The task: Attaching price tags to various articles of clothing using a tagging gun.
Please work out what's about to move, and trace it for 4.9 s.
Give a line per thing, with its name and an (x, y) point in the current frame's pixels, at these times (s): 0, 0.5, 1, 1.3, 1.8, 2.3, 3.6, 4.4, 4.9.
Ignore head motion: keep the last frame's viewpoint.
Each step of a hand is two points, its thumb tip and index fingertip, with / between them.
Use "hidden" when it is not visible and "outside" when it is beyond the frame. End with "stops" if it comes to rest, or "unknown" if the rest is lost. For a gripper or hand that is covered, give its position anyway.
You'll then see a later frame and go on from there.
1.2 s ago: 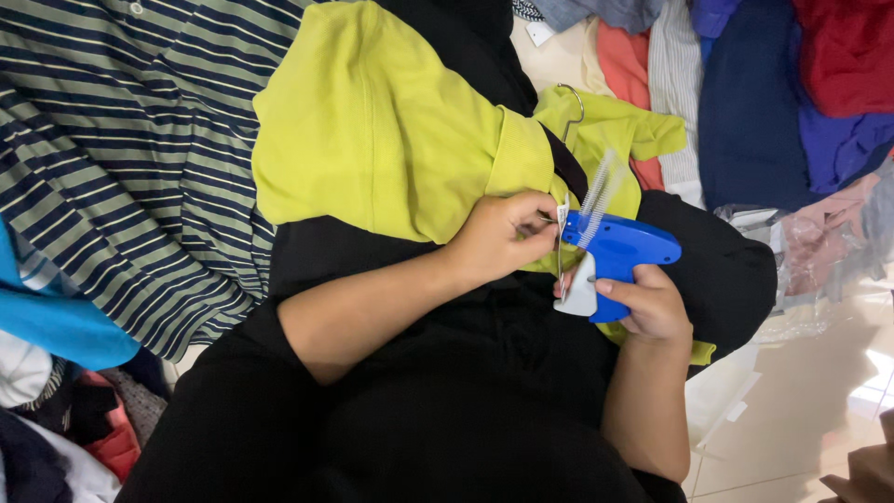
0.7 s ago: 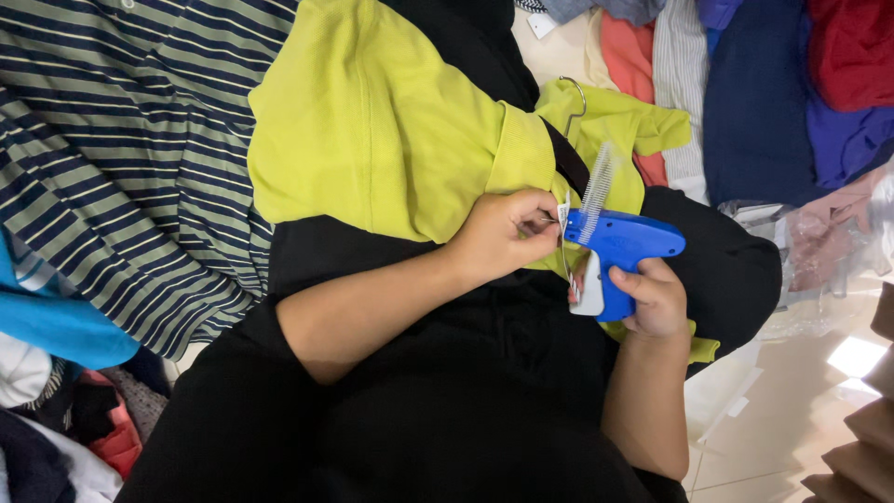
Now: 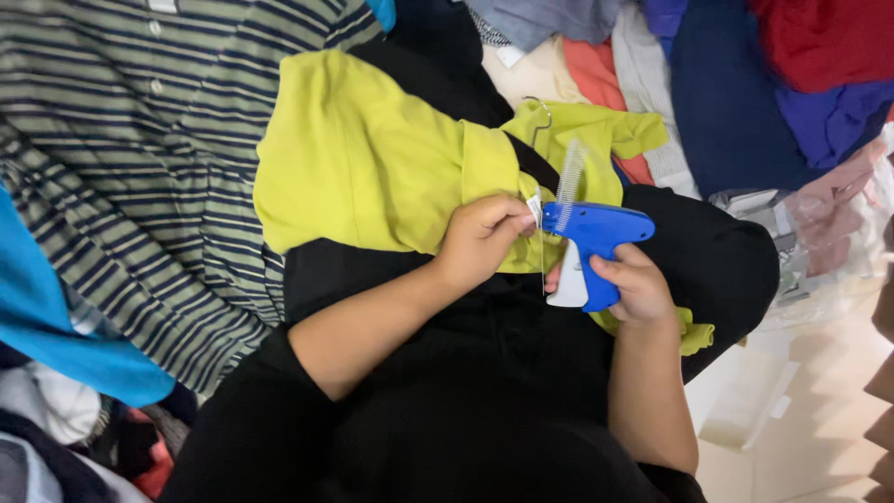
lime green polo shirt on hanger: (412, 168) (478, 201) (464, 193) (468, 188) (442, 198) (577, 159) hidden outside outside
blue tagging gun: (592, 245) (880, 293) (783, 235) (798, 245) stops
black and white striped price tag: (542, 254) (515, 228) (505, 232) (523, 230) (532, 233) (654, 137) hidden outside outside
left hand: (534, 222)/(539, 225) (513, 221)/(518, 207) (515, 231)/(508, 199) (528, 231)/(523, 195) (532, 235)/(530, 199) (490, 249)/(483, 216) outside/(42, 317) (233, 2)/outside outside
right hand: (590, 270)/(569, 249) (863, 320)/(886, 282) (801, 248)/(787, 251) (719, 285)/(715, 280) (603, 287)/(614, 268) (772, 255)/(793, 252) unknown

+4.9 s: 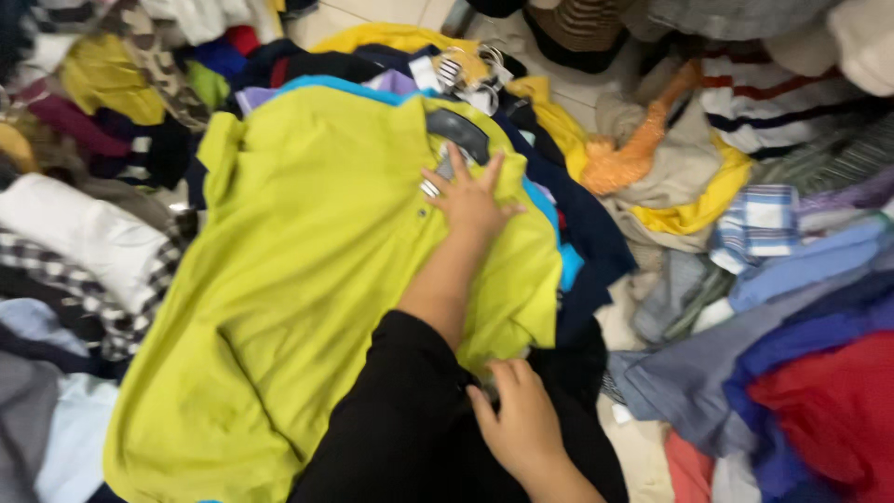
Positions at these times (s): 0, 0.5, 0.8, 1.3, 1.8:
lime green polo shirt on hanger: (328, 265) (355, 299) (344, 320) stops
left hand: (526, 217)/(502, 163) (467, 354)/(448, 301) (402, 469)/(421, 429) (475, 424)/(467, 405) outside
right hand: (474, 397)/(485, 376) (502, 404)/(514, 395) (515, 463)/(532, 433) outside outside

